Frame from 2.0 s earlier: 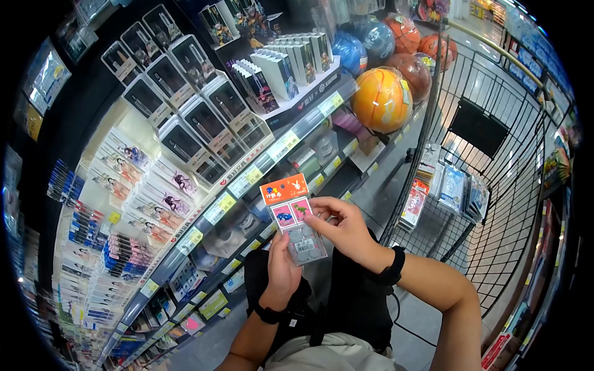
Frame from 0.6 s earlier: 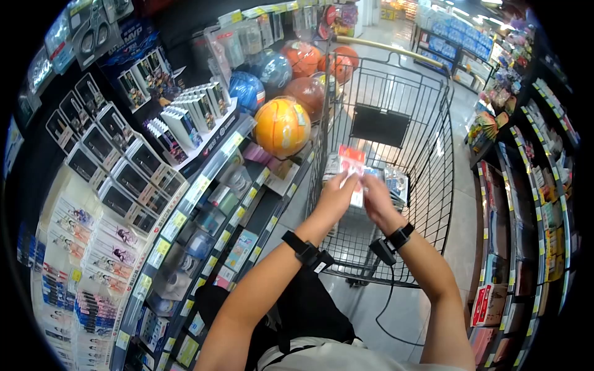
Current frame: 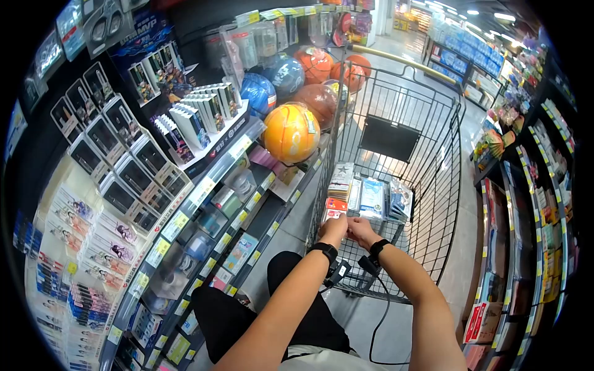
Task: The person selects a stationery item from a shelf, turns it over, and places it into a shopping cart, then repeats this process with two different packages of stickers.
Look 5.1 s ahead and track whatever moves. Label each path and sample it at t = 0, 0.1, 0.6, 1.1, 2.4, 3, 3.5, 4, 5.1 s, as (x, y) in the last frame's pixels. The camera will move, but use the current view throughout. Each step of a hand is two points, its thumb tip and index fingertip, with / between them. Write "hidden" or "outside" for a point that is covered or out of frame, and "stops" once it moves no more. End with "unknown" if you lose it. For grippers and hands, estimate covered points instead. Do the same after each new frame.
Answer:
orange-topped sticker pack: hidden hidden hidden hidden hidden hidden (66, 133) (187, 243) (205, 283)
left hand: (342, 215)/(336, 223) (341, 215)/(332, 225) (347, 210)/(345, 220) (181, 121)/(200, 97) unknown
right hand: (343, 220)/(341, 223) (341, 219)/(339, 220) (347, 214)/(347, 215) (268, 58)/(265, 47) unknown

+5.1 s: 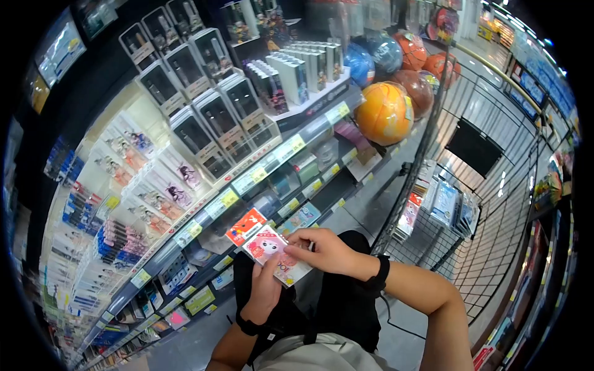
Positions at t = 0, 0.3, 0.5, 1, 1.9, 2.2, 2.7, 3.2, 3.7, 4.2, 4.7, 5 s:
orange-topped sticker pack: (267, 248) (283, 222) (361, 173) (456, 196) (413, 205) (411, 203) (409, 216) stops
left hand: (276, 256)/(276, 240) (285, 244)/(281, 225) (354, 213)/(342, 181) (467, 213)/(451, 192) (417, 212)/(407, 215) (413, 208)/(413, 212) (433, 123)/(441, 123) (92, 17)/(103, 7) outside unknown
right hand: (289, 251)/(289, 248) (306, 230)/(305, 230) (388, 186)/(382, 188) (462, 205)/(457, 203) (414, 216)/(415, 219) (416, 214)/(415, 217) (459, 121)/(450, 121) (106, 7)/outside outside unknown

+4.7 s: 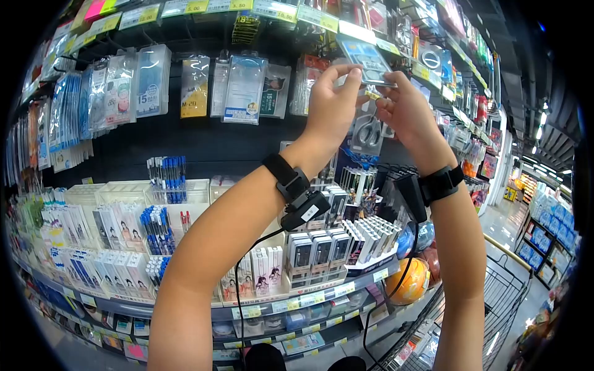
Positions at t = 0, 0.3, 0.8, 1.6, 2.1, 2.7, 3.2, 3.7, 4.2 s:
blue-topped sticker pack: (366, 63) (364, 114) (323, 314) (312, 319) (307, 331) (305, 335) (338, 307) (454, 323) (407, 346)
left hand: (359, 71)/(362, 71) (380, 151)/(377, 140) (328, 341)/(324, 335) (330, 348)/(319, 329) (316, 343)/(317, 335) (310, 347)/(314, 342) (349, 321)/(355, 313) (455, 334)/(451, 321) (418, 353)/(408, 347)
right hand: (390, 75)/(380, 81) (402, 147)/(393, 149) (346, 325)/(339, 321) (343, 331)/(335, 326) (338, 330)/(335, 326) (336, 332)/(331, 331) (379, 310)/(374, 306) (462, 330)/(458, 327) (412, 352)/(411, 354)

